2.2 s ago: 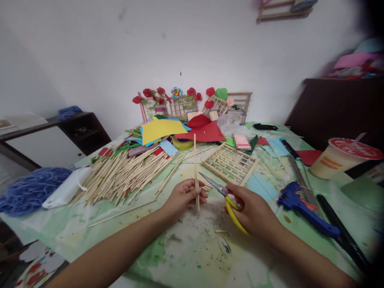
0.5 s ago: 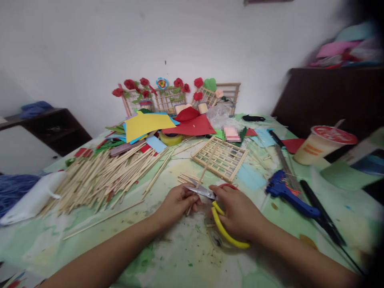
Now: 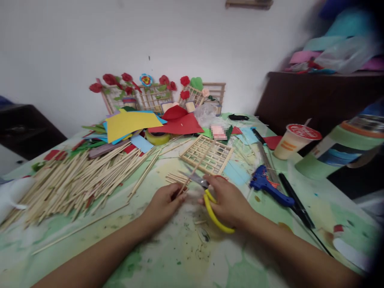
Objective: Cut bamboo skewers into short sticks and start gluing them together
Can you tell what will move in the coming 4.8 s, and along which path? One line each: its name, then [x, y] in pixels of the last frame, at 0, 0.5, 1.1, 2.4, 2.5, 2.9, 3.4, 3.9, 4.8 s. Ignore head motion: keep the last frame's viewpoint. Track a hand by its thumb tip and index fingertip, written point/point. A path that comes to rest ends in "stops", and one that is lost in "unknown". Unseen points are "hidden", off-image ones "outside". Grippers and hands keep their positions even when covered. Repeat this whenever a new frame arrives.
scissors with yellow and red handles: [207, 186] [210, 183] [203, 191] [203, 192] stops
left hand: [187, 194]/[186, 197] [183, 181]/[186, 181] [188, 189]/[187, 193] [187, 187]/[187, 202] [187, 186]/[186, 202] [188, 186]/[186, 203] [187, 187]/[185, 202] [187, 187]/[187, 196] [188, 188]/[184, 203]
right hand: [202, 199]/[203, 179] [206, 195]/[204, 175] [200, 204]/[200, 183] [199, 207]/[200, 182] [199, 207]/[199, 181] [199, 209]/[200, 183] [198, 209]/[200, 183] [198, 207]/[199, 187] [197, 211]/[199, 184]

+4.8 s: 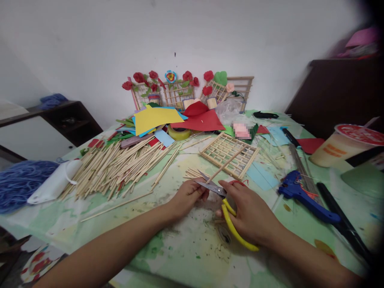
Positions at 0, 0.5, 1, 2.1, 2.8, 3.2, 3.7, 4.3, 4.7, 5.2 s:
scissors with yellow and red handles: [224, 194] [225, 194] [224, 194] [232, 161] stops
long bamboo skewer: [219, 170] [218, 170] [218, 170] [195, 158] [208, 178] [209, 179] [208, 180] [209, 176] [208, 177] [206, 183]
left hand: [210, 186]/[205, 200] [210, 185]/[206, 199] [211, 185]/[208, 197] [192, 168]/[195, 173] [195, 183]/[197, 185] [196, 185]/[197, 189] [196, 183]/[196, 189] [201, 176]/[204, 178] stops
right hand: [218, 210]/[219, 183] [220, 208]/[220, 183] [221, 209]/[219, 182] [236, 170]/[236, 151] [213, 177]/[215, 181] [214, 181]/[215, 184] [217, 183]/[214, 185] [220, 180]/[216, 183] [218, 181]/[214, 185] [208, 181]/[211, 188]

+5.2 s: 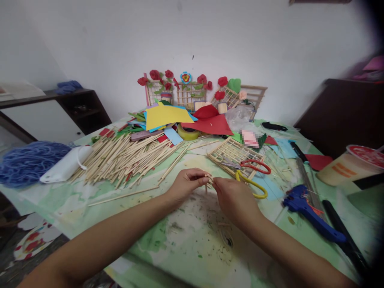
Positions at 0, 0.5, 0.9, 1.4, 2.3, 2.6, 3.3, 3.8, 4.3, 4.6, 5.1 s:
long bamboo skewer: [213, 185] [214, 198] [217, 204] [215, 207] [212, 198] [212, 200] [215, 197] [214, 190] [211, 179] [208, 181] [212, 188]
short bamboo stick: [206, 184] [207, 183] [208, 183] [211, 196] [206, 185] [206, 186] [208, 183] [210, 189] [208, 186] [208, 192] [210, 200]
left hand: [211, 179]/[212, 178] [210, 180]/[210, 179] [210, 180]/[209, 179] [211, 178]/[211, 178] [205, 171]/[207, 171] [204, 170]/[207, 171] [202, 169]/[205, 164] [210, 189]/[219, 189] [212, 191]/[215, 193] [217, 196]/[218, 197] [219, 207]/[220, 209]
right hand: [216, 183]/[217, 191] [216, 187]/[213, 192] [211, 188]/[211, 197] [210, 188]/[213, 200] [203, 190]/[203, 196] [203, 190]/[202, 195] [208, 187]/[205, 192] [210, 185]/[207, 197] [219, 177]/[217, 180] [213, 182]/[211, 177] [211, 185]/[214, 193]

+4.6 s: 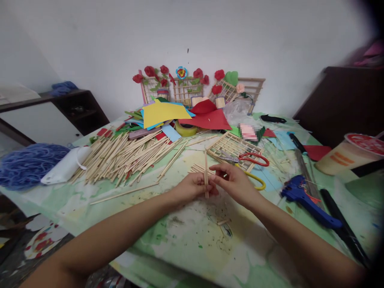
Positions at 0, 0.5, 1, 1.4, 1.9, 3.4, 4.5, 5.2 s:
long bamboo skewer: [206, 175] [210, 181] [212, 179] [215, 170] [218, 169] [215, 171] [212, 168] [215, 167]
short bamboo stick: [206, 186] [208, 193] [207, 190] [209, 180] [212, 178] [209, 180] [207, 177] [209, 176]
left hand: [215, 189]/[216, 190] [217, 199]/[219, 202] [217, 189]/[218, 188] [217, 187]/[213, 187] [218, 188]/[220, 188] [216, 183]/[214, 188] [213, 180]/[211, 183] [214, 182]/[213, 186]
right hand: [211, 176]/[209, 171] [209, 179]/[212, 186] [211, 176]/[211, 182] [211, 175]/[211, 181] [216, 167]/[217, 175] [212, 178]/[210, 181] [230, 159]/[229, 166] [241, 152]/[240, 162]

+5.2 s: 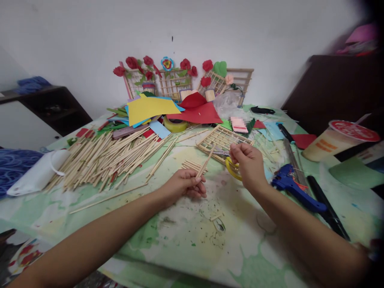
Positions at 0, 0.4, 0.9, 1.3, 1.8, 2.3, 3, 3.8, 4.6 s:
scissors with yellow and red handles: [229, 155] [229, 155] [229, 155] [229, 155] [229, 155] [229, 155] [232, 159] [227, 170] [222, 180]
long bamboo skewer: [206, 162] [209, 166] [206, 170] [205, 170] [204, 169] [204, 172] [206, 171] [196, 166] [204, 166]
short bamboo stick: [200, 173] [203, 177] [202, 178] [200, 176] [200, 177] [199, 182] [203, 181] [193, 180] [197, 177]
left hand: [204, 179]/[204, 183] [207, 184]/[207, 188] [205, 186]/[206, 188] [206, 182]/[204, 185] [207, 181]/[204, 189] [207, 181]/[207, 182] [211, 180]/[210, 181] [203, 171]/[202, 166] [205, 180]/[207, 181]
right hand: [230, 146]/[230, 155] [207, 162]/[207, 168] [203, 172]/[204, 180] [201, 176]/[205, 184] [201, 178]/[206, 185] [229, 165]/[231, 153] [236, 166]/[236, 158] [224, 182]/[226, 168] [217, 195]/[216, 169]

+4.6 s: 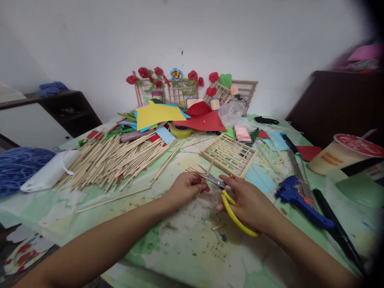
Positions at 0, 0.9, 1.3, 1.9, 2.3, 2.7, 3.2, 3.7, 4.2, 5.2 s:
short bamboo stick: [200, 184] [202, 176] [198, 180] [199, 177] [198, 177] [198, 178] hidden hidden hidden hidden
left hand: [208, 187]/[210, 188] [209, 180]/[206, 179] [208, 179]/[206, 180] [206, 177]/[207, 186] [206, 177]/[206, 186] [208, 178]/[206, 185] [206, 176]/[204, 188] stops

